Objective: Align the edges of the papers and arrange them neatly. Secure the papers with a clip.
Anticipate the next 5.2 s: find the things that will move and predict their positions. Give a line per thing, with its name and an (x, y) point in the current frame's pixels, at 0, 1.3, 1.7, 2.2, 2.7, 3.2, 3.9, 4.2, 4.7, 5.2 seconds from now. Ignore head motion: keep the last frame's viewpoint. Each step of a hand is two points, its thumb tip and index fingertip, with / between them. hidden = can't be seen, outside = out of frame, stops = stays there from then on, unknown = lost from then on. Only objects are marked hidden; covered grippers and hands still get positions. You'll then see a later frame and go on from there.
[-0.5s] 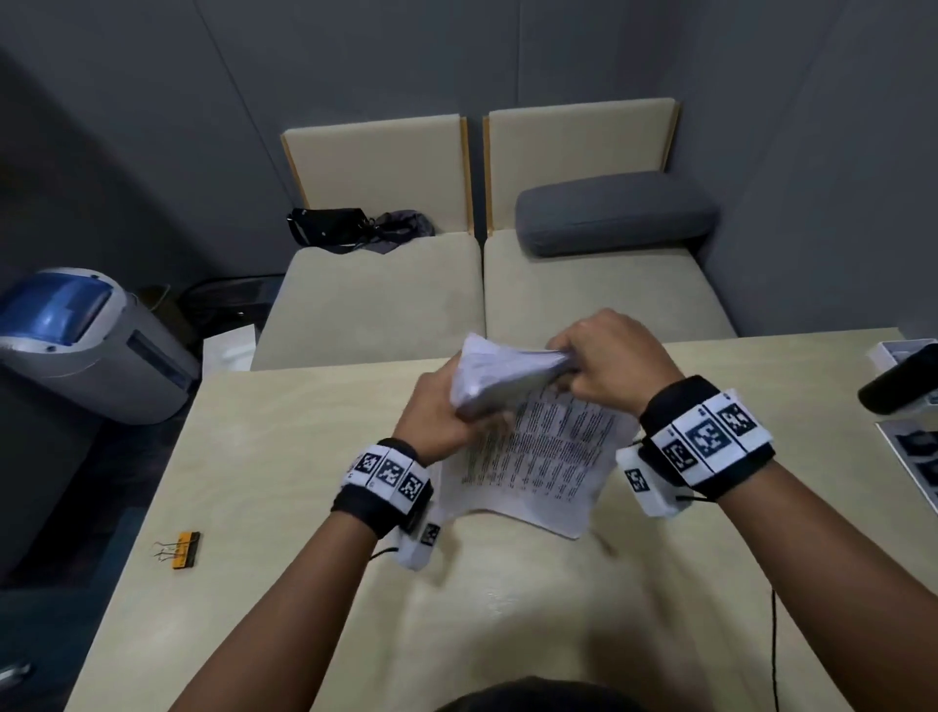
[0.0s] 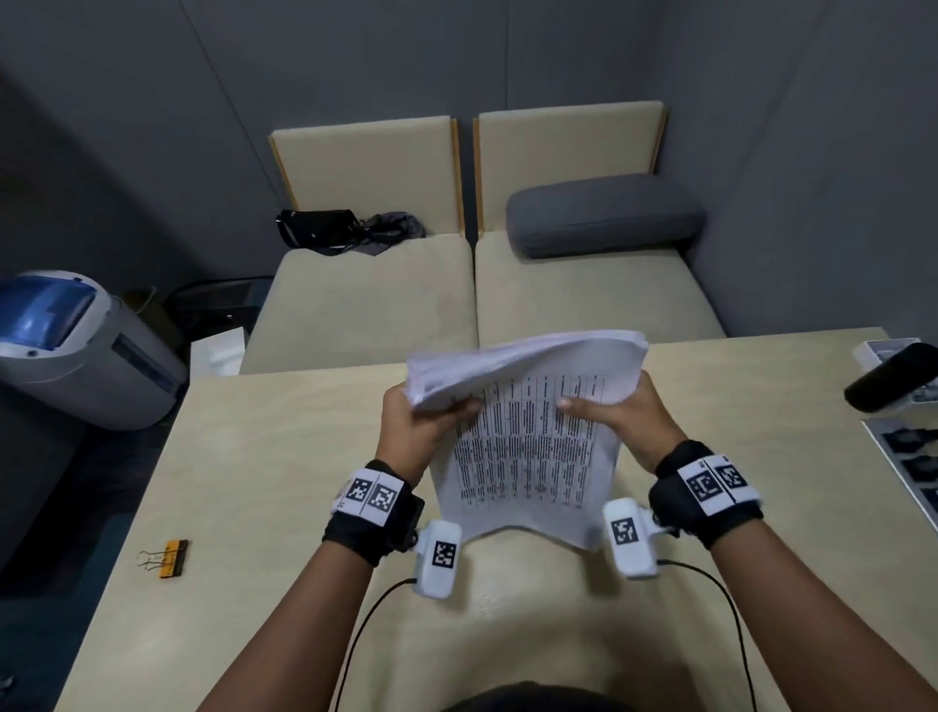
stack of printed papers: (528, 437) (529, 430) (529, 430) (528, 424) (538, 480) (546, 574) (545, 582) stops
orange and black binder clip: (171, 558) (171, 558) (171, 558) (171, 558) (171, 558) (171, 558) (171, 558) (171, 558) (171, 558) (214, 531)
left hand: (478, 411)/(464, 384) (442, 345)/(439, 386) (443, 344)/(438, 376) (452, 350)/(445, 370) (445, 317)/(427, 373) (498, 453)/(489, 462) (488, 477)/(498, 466) (477, 484)/(484, 476) (453, 466)/(451, 458) (160, 549)/(114, 559)
right hand: (557, 409)/(566, 374) (598, 359)/(588, 374) (586, 356)/(584, 372) (554, 387)/(572, 366) (558, 429)/(572, 392) (553, 500)/(570, 493) (530, 461)/(527, 447) (544, 470)/(549, 469) (527, 473)/(524, 473) (530, 478)/(529, 474)

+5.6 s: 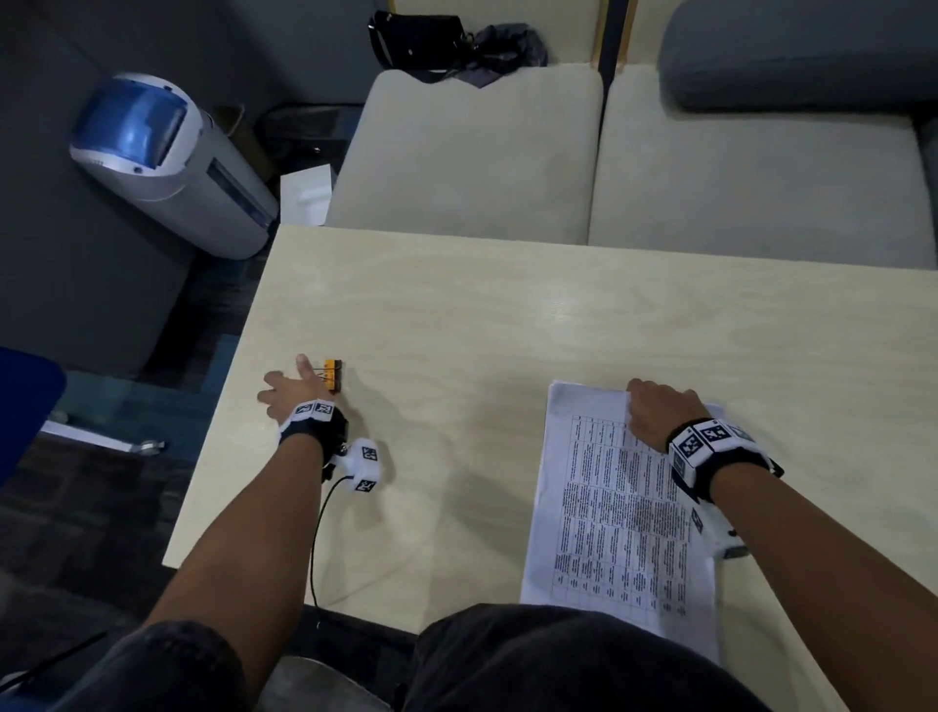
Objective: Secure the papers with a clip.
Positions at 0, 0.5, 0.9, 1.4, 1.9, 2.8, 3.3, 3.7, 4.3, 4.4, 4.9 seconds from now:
orange and black binder clip: (331, 376) (508, 341) (619, 353) (624, 349) (643, 371) (636, 372) (632, 372) (648, 374) (630, 386) (630, 391) (629, 416)
left hand: (302, 357)/(284, 377) (499, 319)/(497, 341) (628, 335)/(609, 344) (615, 305)/(617, 337) (654, 341)/(644, 342) (666, 329)/(629, 351) (642, 298)/(621, 342) (637, 301)/(628, 346) (620, 326)/(613, 351) (629, 330)/(616, 359) (648, 383)/(637, 370)
right hand: (639, 408)/(637, 404) (643, 405)/(634, 403) (648, 388)/(637, 374) (648, 384)/(639, 382) (648, 370)/(646, 371) (654, 383)/(649, 382) (661, 388)/(645, 361) (660, 400)/(653, 351) (653, 396)/(666, 346) (651, 397)/(661, 345) (654, 400)/(661, 366)

